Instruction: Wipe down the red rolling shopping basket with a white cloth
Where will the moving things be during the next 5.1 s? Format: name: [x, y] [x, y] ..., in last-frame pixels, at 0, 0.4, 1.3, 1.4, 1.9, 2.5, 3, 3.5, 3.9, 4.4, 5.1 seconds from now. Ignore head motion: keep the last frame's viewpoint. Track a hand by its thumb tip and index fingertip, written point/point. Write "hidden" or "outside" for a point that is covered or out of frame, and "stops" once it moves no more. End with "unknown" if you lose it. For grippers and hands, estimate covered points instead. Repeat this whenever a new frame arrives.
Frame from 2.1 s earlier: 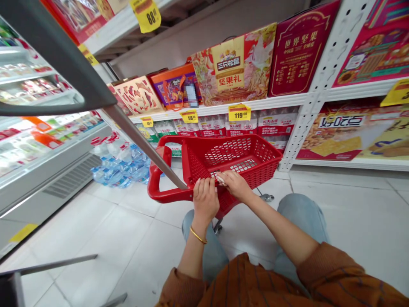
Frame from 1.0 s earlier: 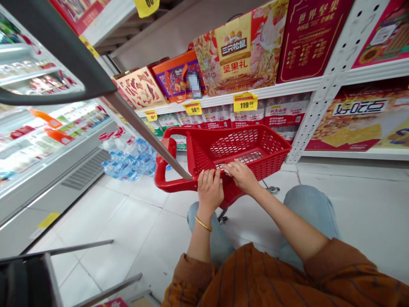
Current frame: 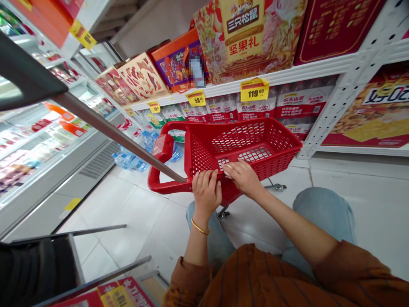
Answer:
red rolling shopping basket: [226, 157] [226, 155] [219, 156] [220, 155] [220, 155] [218, 156] [218, 158] [214, 160] stops
white cloth: [227, 172] [240, 166] [232, 168] [234, 168] [246, 164] [241, 167] [250, 165] [238, 169] [247, 167] [239, 167] [259, 166]
left hand: [219, 182]/[218, 171] [216, 181]/[215, 170] [226, 176]/[226, 167] [225, 177]/[227, 168] [226, 177]/[227, 168] [224, 177]/[227, 168] [223, 178]/[224, 169] [237, 178]/[236, 166] [235, 177]/[237, 169] stops
right hand: [228, 175]/[221, 167] [244, 168]/[237, 162] [235, 173]/[229, 164] [237, 171]/[231, 164] [247, 169]/[242, 160] [245, 170]/[237, 163] [252, 167]/[246, 161] [243, 174]/[237, 165] [251, 172]/[244, 165] [242, 173]/[237, 164] [261, 169]/[255, 161]

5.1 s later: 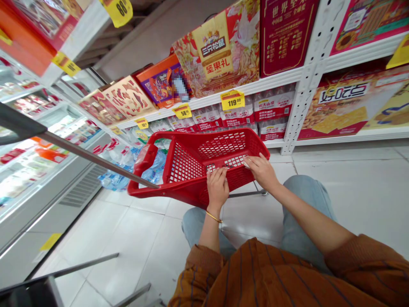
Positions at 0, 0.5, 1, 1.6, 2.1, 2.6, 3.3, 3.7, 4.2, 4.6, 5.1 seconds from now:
white cloth: [246, 164] [231, 168] [252, 162] [238, 165] [250, 163] [242, 170] [256, 167] [243, 170] [259, 166] [255, 170] [244, 180]
left hand: [224, 179]/[228, 169] [224, 180]/[228, 169] [223, 179]/[228, 169] [227, 176]/[227, 169] [226, 176]/[227, 170] [245, 178]/[239, 167] [241, 176]/[240, 168] [241, 176]/[240, 168] [241, 176]/[240, 167] [238, 177]/[237, 168] [227, 180]/[227, 174]
right hand: [248, 166]/[242, 160] [235, 172]/[227, 166] [254, 165]/[247, 159] [241, 169]/[235, 162] [250, 165]/[246, 159] [246, 175]/[239, 167] [257, 170]/[251, 160] [246, 174]/[238, 167] [259, 168]/[251, 162] [256, 170]/[249, 165] [246, 181]/[238, 175]

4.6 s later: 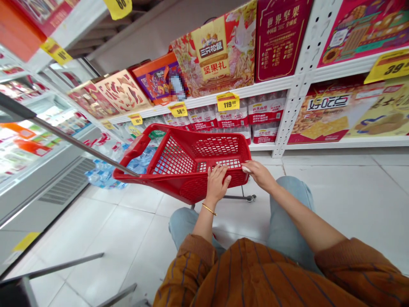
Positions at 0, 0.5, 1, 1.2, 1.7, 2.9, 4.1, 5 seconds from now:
white cloth: [245, 170] [235, 179] [230, 183] [231, 182] [234, 175] [229, 180] [228, 181] [230, 177]
left hand: [230, 176]/[229, 168] [219, 179]/[219, 173] [230, 184]/[229, 175] [229, 184]/[229, 177] [225, 182]/[229, 176] [225, 183]/[228, 180] [233, 191]/[225, 178] [231, 190]/[227, 180]
right hand: [247, 170]/[241, 165] [237, 180]/[230, 174] [233, 187]/[225, 179] [235, 185]/[227, 178] [237, 179]/[230, 172] [232, 184]/[223, 178] [229, 187]/[222, 178] [233, 179]/[224, 174]

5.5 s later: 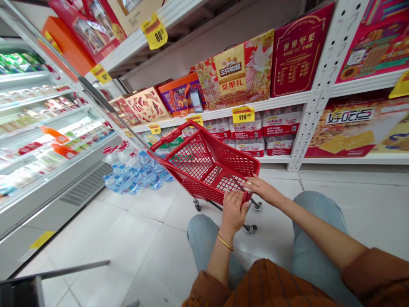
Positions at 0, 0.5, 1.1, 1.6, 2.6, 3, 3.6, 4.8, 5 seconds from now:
red rolling shopping basket: [206, 165] [206, 164] [206, 165] [206, 166] [215, 163] [224, 163] [232, 167] [238, 169] [236, 169]
white cloth: [247, 188] [241, 192] [252, 178] [252, 182] [257, 172] [259, 186] [254, 192] [256, 193] [253, 193]
left hand: [247, 203]/[245, 193] [246, 202]/[244, 192] [246, 203]/[243, 194] [256, 204]/[246, 189] [246, 203]/[252, 193] [247, 197]/[256, 186] [250, 194]/[261, 184] [251, 198]/[261, 193] [248, 198]/[258, 193]
right hand: [252, 189]/[242, 184] [245, 196]/[236, 190] [253, 180]/[245, 175] [254, 183]/[245, 179] [257, 176]/[252, 168] [258, 188]/[260, 180] [251, 200]/[258, 187] [248, 201]/[259, 191] [244, 203]/[255, 191]

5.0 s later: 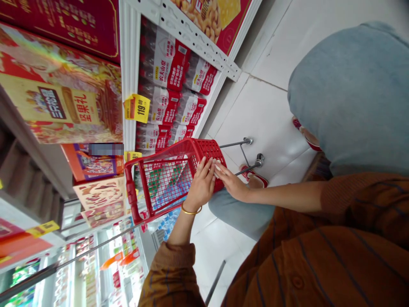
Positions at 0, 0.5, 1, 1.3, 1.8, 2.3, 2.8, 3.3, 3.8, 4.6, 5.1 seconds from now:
red rolling shopping basket: [178, 177] [180, 174] [182, 172] [181, 173] [187, 168] [185, 170] [187, 168] [185, 168] [185, 168] stops
white cloth: [217, 165] [220, 158] [222, 162] [222, 174] [222, 149] [222, 163] [220, 143] [218, 154] [219, 167] [212, 157] [209, 146]
left hand: [215, 178]/[218, 163] [216, 178]/[218, 168] [220, 182]/[221, 170] [219, 184]/[220, 171] [225, 186]/[226, 174] [223, 194]/[224, 178] [215, 176]/[215, 163] [212, 175]/[215, 163] [212, 176]/[213, 160] [212, 174]/[208, 156] [212, 176]/[202, 156]
right hand: [223, 177]/[213, 165] [221, 165]/[217, 153] [227, 176]/[218, 161] [227, 187]/[218, 175] [222, 159]/[216, 147] [228, 175]/[219, 163] [222, 154]/[215, 144] [224, 167]/[214, 153] [225, 178]/[216, 166] [218, 171]/[209, 158] [214, 157]/[206, 145]

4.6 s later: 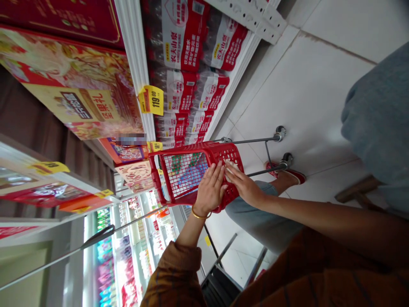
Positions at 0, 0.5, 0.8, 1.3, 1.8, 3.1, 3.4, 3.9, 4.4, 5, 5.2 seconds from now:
white cloth: [228, 166] [225, 156] [220, 151] [224, 173] [212, 146] hidden hidden [234, 156] [228, 156] [216, 152] [217, 158]
left hand: [227, 185]/[224, 167] [227, 189]/[216, 168] [227, 190]/[216, 167] [227, 191]/[216, 167] [227, 191]/[212, 167] [223, 168]/[205, 150] [229, 170]/[212, 151] [235, 170]/[219, 154] [238, 175]/[220, 159] [230, 170]/[205, 166] [227, 171]/[209, 166]
right hand: [235, 180]/[224, 169] [231, 167]/[221, 155] [227, 163]/[215, 151] [231, 189]/[220, 179] [218, 158]/[205, 148] [215, 166]/[205, 154] [220, 169]/[211, 156] [234, 158]/[227, 152] [232, 168]/[224, 159] [223, 164]/[215, 157] [223, 170]/[214, 163]

